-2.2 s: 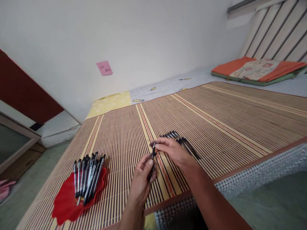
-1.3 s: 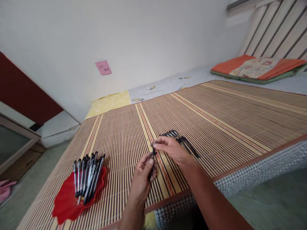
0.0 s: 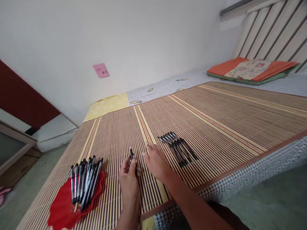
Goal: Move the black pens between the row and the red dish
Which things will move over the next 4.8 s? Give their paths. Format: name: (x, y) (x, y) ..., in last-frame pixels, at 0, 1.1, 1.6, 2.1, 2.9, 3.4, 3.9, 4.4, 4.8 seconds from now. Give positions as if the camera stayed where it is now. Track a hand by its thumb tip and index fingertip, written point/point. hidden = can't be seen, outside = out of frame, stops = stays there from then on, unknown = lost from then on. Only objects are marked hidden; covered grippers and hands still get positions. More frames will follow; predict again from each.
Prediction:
black pen: (133, 160) (140, 161) (147, 159) (147, 157) (147, 161) (70, 181) (72, 183) hidden hidden
clear and black pen cap: hidden (151, 146) (155, 138) (150, 143) (148, 150) (72, 167) hidden hidden hidden
left hand: (138, 158)/(134, 156) (141, 158)/(140, 158) (148, 160)/(147, 158) (149, 162)/(146, 157) (148, 162)/(146, 162) (78, 180)/(77, 179) (84, 180)/(80, 179) (110, 153)/(103, 166) (122, 155)/(119, 169)
right hand: (145, 151)/(144, 147) (152, 149)/(148, 147) (154, 138)/(155, 137) (149, 145)/(149, 143) (147, 150)/(149, 151) (156, 142)/(156, 144) (155, 143)/(156, 145) (136, 168)/(137, 168) (162, 147)/(161, 151)

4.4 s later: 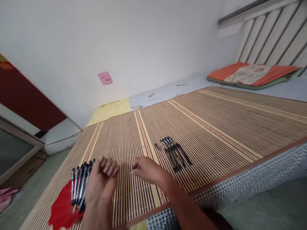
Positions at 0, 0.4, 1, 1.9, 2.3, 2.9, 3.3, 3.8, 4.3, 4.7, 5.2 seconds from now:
black pen: hidden hidden (171, 159) (156, 163) (150, 161) (142, 161) (133, 162) (134, 162) (140, 159) (143, 159) (144, 158)
thin black pen refill: hidden hidden hidden hidden hidden (146, 162) (142, 154) (145, 153) (150, 148) (156, 139) (157, 139)
left hand: (107, 158)/(100, 169) (119, 160)/(116, 173) (120, 156)/(118, 170) (148, 164)/(147, 171) (148, 163)/(149, 164) (146, 163)/(147, 161) (143, 161)/(143, 162) (145, 162)/(144, 165) (138, 159)/(145, 158) (143, 160)/(148, 158) (143, 160)/(149, 158)
right hand: (132, 172)/(133, 172) (157, 153)/(157, 156) (171, 152)/(169, 155) (159, 163)/(157, 161) (152, 163)/(151, 161) (142, 156)/(142, 155) (139, 151)/(142, 151) (145, 143)/(144, 143) (154, 136)/(157, 137) (167, 129)/(169, 131) (166, 129)/(168, 131)

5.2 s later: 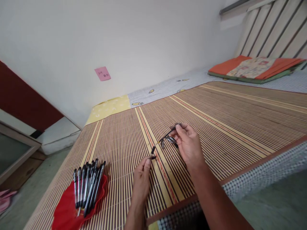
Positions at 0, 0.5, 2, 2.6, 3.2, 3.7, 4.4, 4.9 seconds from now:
black pen: (151, 157) (152, 158) (154, 164) (154, 164) (154, 162) (154, 163) (156, 165) (144, 160)
left hand: (151, 158)/(156, 156) (151, 160)/(154, 157) (154, 162)/(154, 164) (155, 164)/(155, 161) (156, 164)/(157, 163) (157, 164)/(157, 164) (160, 164)/(155, 167) (148, 159)/(145, 161)
right hand: (176, 125)/(177, 127) (178, 124)/(178, 125) (154, 146)/(154, 146) (155, 143)/(154, 146) (156, 142)/(155, 145) (155, 145)/(154, 145) (153, 148)/(157, 150) (148, 146)/(146, 151)

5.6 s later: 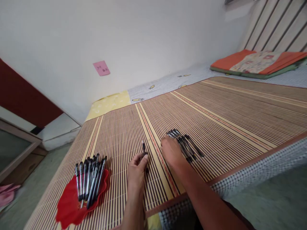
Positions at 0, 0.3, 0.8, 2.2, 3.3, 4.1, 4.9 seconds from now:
black pen: (145, 155) (148, 155) (152, 156) (151, 156) (89, 167) hidden hidden
clear and black pen cap: hidden (163, 145) (159, 134) (152, 145) (91, 157) hidden hidden
left hand: (148, 155)/(147, 154) (152, 156)/(150, 156) (156, 158)/(154, 158) (154, 158)/(155, 158) (91, 173)/(91, 171) (76, 167)/(98, 148) (123, 158)/(125, 154)
right hand: (164, 145)/(162, 145) (164, 147)/(162, 145) (161, 131)/(162, 129) (153, 144)/(150, 140) (153, 144)/(154, 143) (153, 144)/(149, 145) (147, 166)/(146, 165)

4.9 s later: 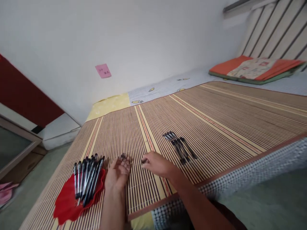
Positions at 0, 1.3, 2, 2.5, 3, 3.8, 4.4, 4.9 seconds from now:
black pen: hidden hidden (164, 160) (158, 164) (135, 161) (136, 161) (139, 161) (140, 163)
left hand: (120, 159)/(122, 154) (122, 159)/(122, 156) (122, 159)/(123, 156) (136, 155)/(137, 158) (133, 153)/(135, 154) (147, 156)/(145, 154) (151, 161)/(148, 159) (151, 162)/(150, 163)
right hand: (143, 166)/(142, 165) (178, 144)/(176, 146) (168, 152)/(169, 151) (157, 162)/(159, 160) (153, 155)/(152, 155) (151, 149)/(152, 150) (153, 139)/(151, 137) (151, 144)/(152, 144)

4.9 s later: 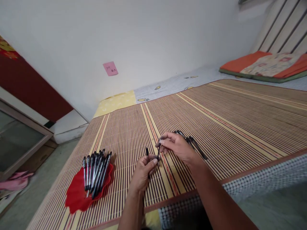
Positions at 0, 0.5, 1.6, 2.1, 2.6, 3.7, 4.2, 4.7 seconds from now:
black pen: (148, 160) (153, 162) (153, 159) (153, 159) (153, 159) (153, 162) stops
thin black pen refill: (159, 151) (166, 137) (167, 137) (167, 138) (167, 138) hidden hidden hidden
left hand: (159, 160)/(157, 160) (154, 154)/(161, 156) (158, 157)/(159, 154) (157, 157)/(159, 154) (158, 158)/(159, 154) (154, 156)/(157, 156) stops
right hand: (159, 141)/(160, 142) (175, 127)/(177, 127) (176, 126)/(178, 126) (175, 126)/(177, 127) (174, 127)/(176, 127) (158, 144)/(154, 140) (154, 146)/(158, 149) (156, 143)/(157, 148)

